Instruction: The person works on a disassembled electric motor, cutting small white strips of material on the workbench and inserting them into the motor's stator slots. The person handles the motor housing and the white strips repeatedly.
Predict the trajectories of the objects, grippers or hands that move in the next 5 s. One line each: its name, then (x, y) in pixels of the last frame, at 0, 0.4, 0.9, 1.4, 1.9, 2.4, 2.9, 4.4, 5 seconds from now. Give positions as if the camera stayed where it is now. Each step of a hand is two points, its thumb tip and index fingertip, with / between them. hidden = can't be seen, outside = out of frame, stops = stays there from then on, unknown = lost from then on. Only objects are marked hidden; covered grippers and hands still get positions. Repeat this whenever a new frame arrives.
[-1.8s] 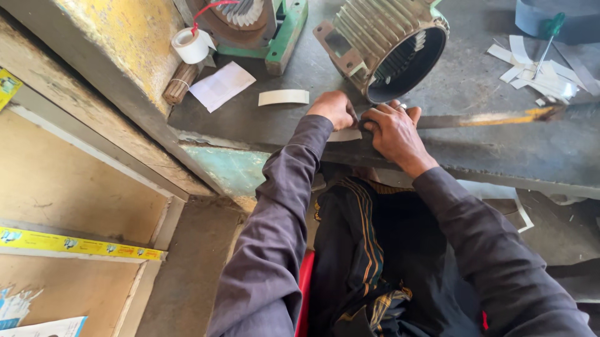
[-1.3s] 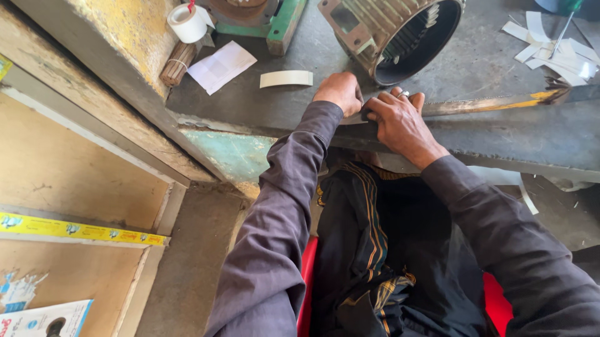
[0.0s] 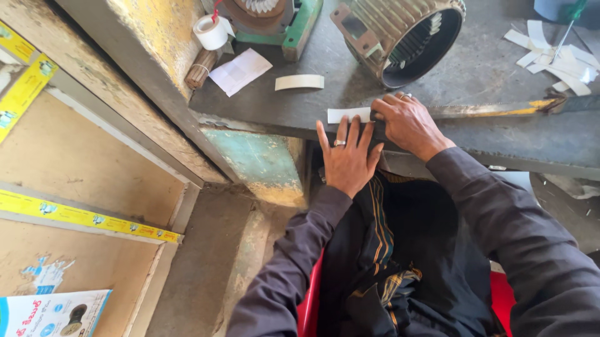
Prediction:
black and yellow hacksaw blade: (492, 110) (494, 106) (498, 112) (501, 130) (493, 124) (495, 136) (493, 130) (496, 116) (507, 121)
white insulation strip: (349, 115) (350, 112) (351, 112) (351, 111) (349, 113) (351, 113) (348, 116) (347, 124) (427, 195)
left hand: (380, 144)/(369, 122) (391, 143)/(373, 117) (389, 142)/(371, 119) (387, 143)/(373, 118) (384, 142)/(370, 119) (379, 145)/(373, 115) (379, 148)/(369, 120) (355, 136)/(355, 127) (423, 184)/(421, 178)
right hand: (378, 116)/(376, 110) (379, 111)/(378, 102) (374, 108)/(375, 99) (386, 108)/(379, 101) (374, 105)/(377, 95) (383, 99)/(385, 92) (375, 110)/(375, 101) (390, 106)/(385, 97) (456, 195)/(425, 184)

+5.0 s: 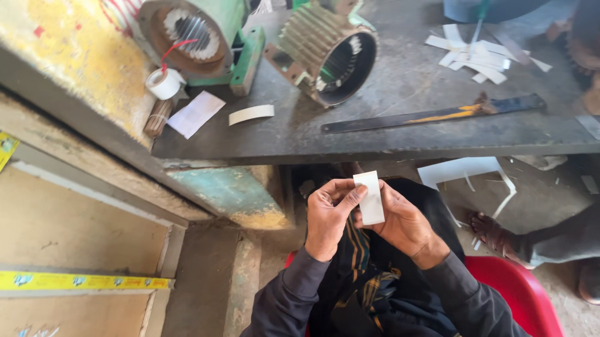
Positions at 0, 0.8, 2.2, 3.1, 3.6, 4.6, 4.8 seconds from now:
white insulation strip: (369, 198) (393, 191) (379, 192) (364, 88) (352, 91) (343, 89) (344, 90)
left hand: (362, 189)/(362, 184) (393, 197)/(394, 177) (374, 195)/(374, 186) (279, 104)/(280, 100) (286, 112)/(285, 109) stops
right hand: (393, 193)/(368, 188) (389, 205)/(394, 182) (386, 200)/(391, 188) (355, 85)/(356, 82) (345, 86)/(345, 83) (341, 88)/(344, 79) (341, 92)/(345, 76)

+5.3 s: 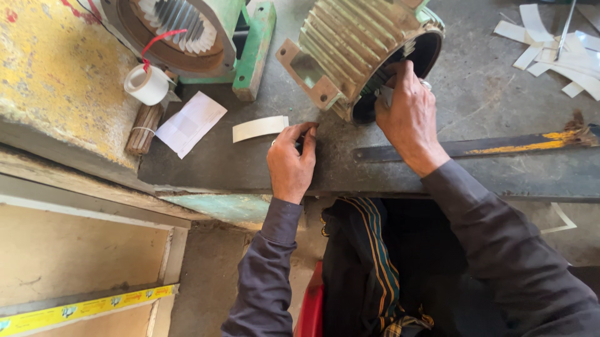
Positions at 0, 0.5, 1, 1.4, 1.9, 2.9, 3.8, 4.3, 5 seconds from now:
right hand: (380, 99)/(394, 67) (386, 97)/(393, 84) (385, 102)/(392, 91) (395, 110)/(405, 95) (391, 108)/(397, 97) (388, 103)/(396, 93) (385, 104)/(393, 91) stops

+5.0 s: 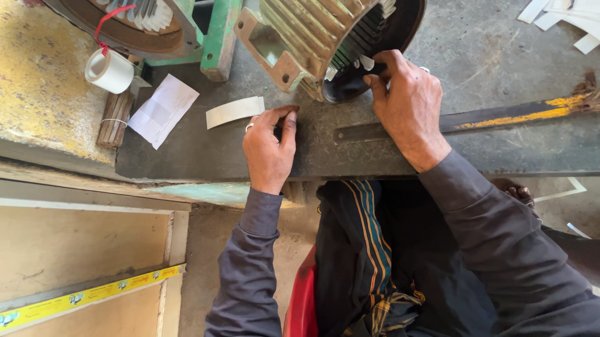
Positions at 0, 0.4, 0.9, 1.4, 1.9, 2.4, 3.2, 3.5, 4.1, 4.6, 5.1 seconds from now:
white insulation strip: (367, 63) (365, 63) (364, 63) (362, 62) (364, 60) (364, 60) (361, 58) (361, 57) (378, 53) stops
left hand: (293, 114)/(293, 109) (292, 115)/(293, 110) (292, 114)/(294, 110) (292, 116)/(294, 111) (294, 115)/(294, 110) (294, 116)/(295, 112) (294, 118)/(295, 113) (293, 118)/(294, 114) (242, 93)/(244, 76) (250, 127)/(249, 115) (233, 114)/(228, 94)
right hand: (366, 76)/(377, 59) (366, 76)/(377, 59) (366, 78)/(378, 61) (369, 68)/(376, 69) (369, 63)/(373, 62) (371, 64)/(380, 51) (361, 69)/(372, 62) (364, 59)/(376, 55) (428, 29)/(430, 27) (408, 104)/(406, 93) (423, 142)/(424, 134)

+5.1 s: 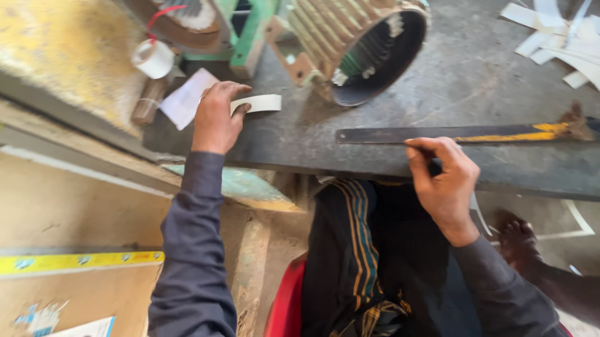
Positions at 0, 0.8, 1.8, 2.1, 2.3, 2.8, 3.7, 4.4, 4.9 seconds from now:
white insulation strip: (256, 103) (256, 103) (312, 101) (402, 241) (420, 280) (461, 336) (451, 325) (445, 322) (453, 312)
left hand: (249, 107)/(247, 89) (207, 123)/(196, 106) (318, 115)/(301, 83) (417, 270)/(410, 223) (444, 316)/(433, 265) outside/(467, 332) outside outside outside/(455, 324)
right hand: (411, 148)/(412, 140) (412, 147)/(413, 145) (402, 185)/(404, 174) (416, 224)/(406, 208) (440, 260)/(433, 234) (459, 336)/(462, 306) (461, 328)/(448, 316) (452, 329)/(444, 318) (460, 325)/(455, 308)

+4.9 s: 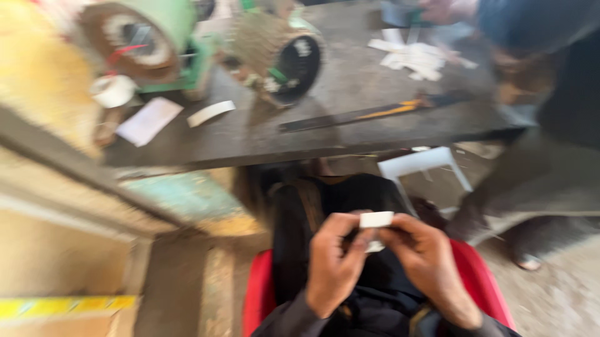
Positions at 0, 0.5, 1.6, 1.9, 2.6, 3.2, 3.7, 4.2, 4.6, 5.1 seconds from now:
left hand: (371, 230)/(371, 215) (378, 232)/(376, 219) (379, 235)/(377, 222) (379, 236)/(377, 223) (379, 236)/(376, 224) (378, 239)/(380, 221) (379, 242)/(378, 225) (379, 242)/(377, 225) (379, 242)/(377, 229) (365, 236)/(356, 201)

